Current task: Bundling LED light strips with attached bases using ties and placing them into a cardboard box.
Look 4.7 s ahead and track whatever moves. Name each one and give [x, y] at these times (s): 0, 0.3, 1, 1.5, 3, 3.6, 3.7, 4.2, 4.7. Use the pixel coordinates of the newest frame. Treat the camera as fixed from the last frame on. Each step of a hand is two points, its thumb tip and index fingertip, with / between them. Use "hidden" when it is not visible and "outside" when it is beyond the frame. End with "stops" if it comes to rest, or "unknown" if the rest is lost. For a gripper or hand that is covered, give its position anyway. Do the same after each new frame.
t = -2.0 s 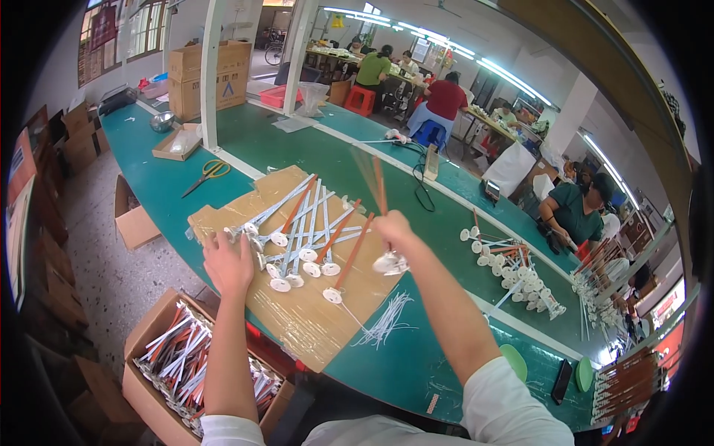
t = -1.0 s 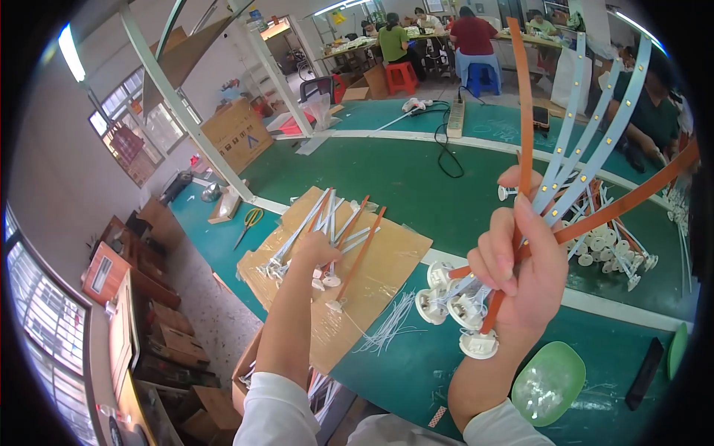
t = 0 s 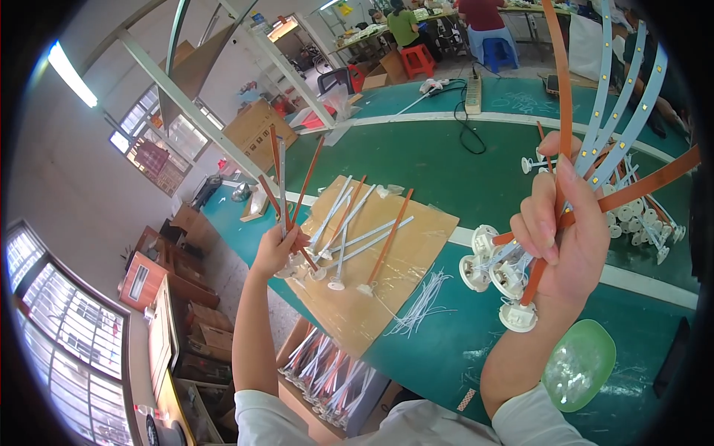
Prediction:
bundle of LED strips with round white bases: [563, 195] [569, 201] [597, 202] [481, 247] [471, 347] [477, 318] [477, 317] [496, 328] [494, 313]
small bunch of LED strips with round white bases: [287, 217] [287, 210] [336, 251] [273, 205] hidden hidden hidden hidden hidden
left hand: [295, 225]/[300, 236] [296, 223]/[299, 235] [334, 264]/[329, 261] [289, 212]/[297, 212] [523, 297]/[527, 272] [499, 228]/[478, 174] [504, 238]/[474, 161] [476, 390]/[499, 334] [464, 345]/[483, 327]
right hand: [567, 153]/[547, 148] [571, 157]/[550, 144] [603, 155]/[583, 145] [410, 243]/[450, 201] [522, 268]/[543, 244] [531, 327]/[591, 258] [475, 350]/[529, 291] [474, 313]/[471, 315] [453, 303]/[475, 300]

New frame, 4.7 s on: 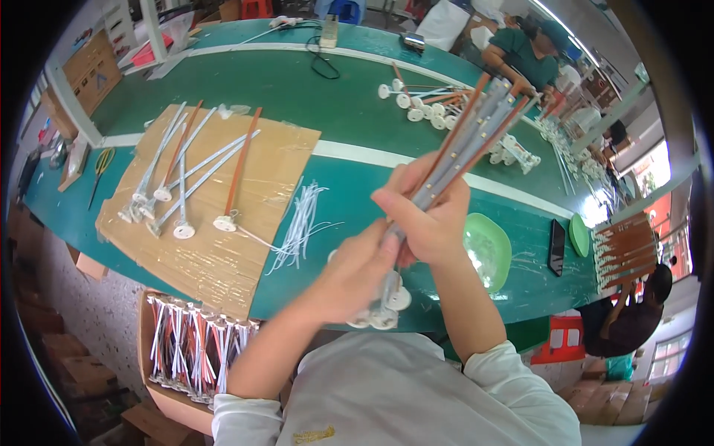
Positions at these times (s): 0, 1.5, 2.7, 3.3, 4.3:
bundle of LED strips with round white bases: [426, 195] [227, 278] [314, 291] [289, 291] [322, 295]
thin white twist tie: hidden [302, 162] [307, 332] [324, 318] [324, 326]
left hand: [401, 239]/[400, 223] [233, 310]/[255, 294] [321, 335]/[315, 298] [302, 319]/[309, 291] [317, 325]/[330, 303]
right hand: [377, 193]/[407, 182] [293, 186]/[296, 184] [336, 349]/[316, 339] [357, 320]/[355, 316] [341, 328]/[345, 318]

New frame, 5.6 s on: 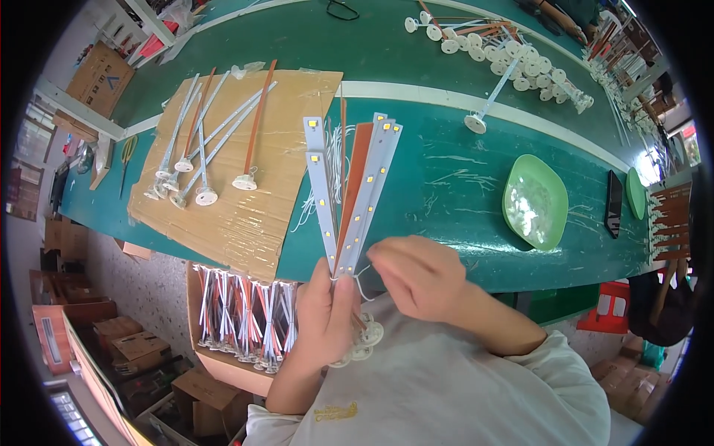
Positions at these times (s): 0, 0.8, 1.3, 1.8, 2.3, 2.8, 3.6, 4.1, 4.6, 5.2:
bundle of LED strips with round white bases: [346, 245] [349, 241] [337, 268] [202, 348] [225, 358] [239, 323] [256, 322] [251, 329] [235, 336] [282, 343]
left hand: [345, 274]/[354, 267] [342, 267]/[354, 254] [349, 306]/[365, 284] [209, 341]/[207, 332] [213, 352]/[216, 347] [247, 326]/[246, 330] [260, 336]/[256, 332] [253, 342]/[249, 337] [244, 343]/[238, 340] [286, 352]/[282, 346]
right hand: [378, 264]/[378, 251] [369, 276]/[367, 269] [347, 296]/[363, 275] [363, 216]/[368, 216] [365, 209]/[374, 216] [366, 207]/[377, 214] [360, 201]/[377, 214] [359, 199]/[376, 211] [362, 197]/[379, 209] [350, 194]/[372, 204]

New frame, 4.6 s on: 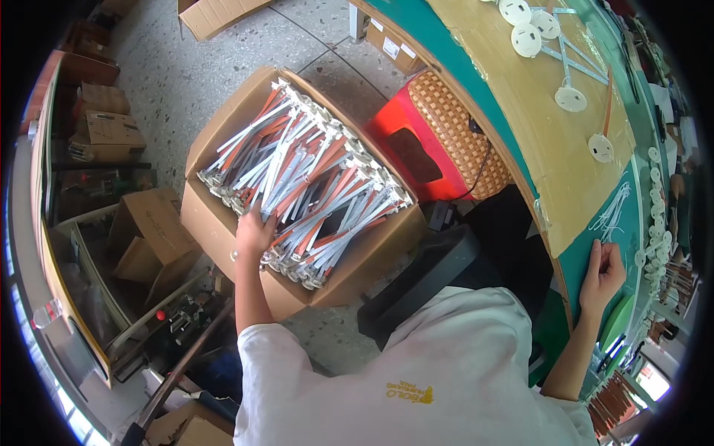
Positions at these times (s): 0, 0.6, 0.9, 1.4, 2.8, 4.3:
bundle of LED strips with round white bases: [266, 198] [330, 249] [350, 237] [328, 212] [242, 231] [337, 238]
left hand: [272, 216]/[263, 205] [327, 265]/[323, 253] [348, 258]/[340, 240] [330, 234]/[322, 220] [257, 234]/[257, 234] [332, 273]/[319, 247]
right hand: [600, 241]/[599, 260] [602, 234]/[601, 253] [605, 229]/[603, 245] stops

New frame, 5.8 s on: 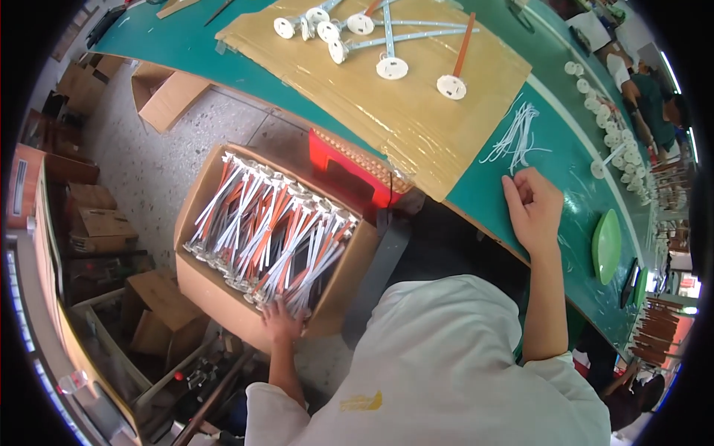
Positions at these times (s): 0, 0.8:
left hand: [302, 307]/[274, 293] [292, 76]/[297, 99]
right hand: [510, 178]/[520, 189] [500, 196]/[514, 203]

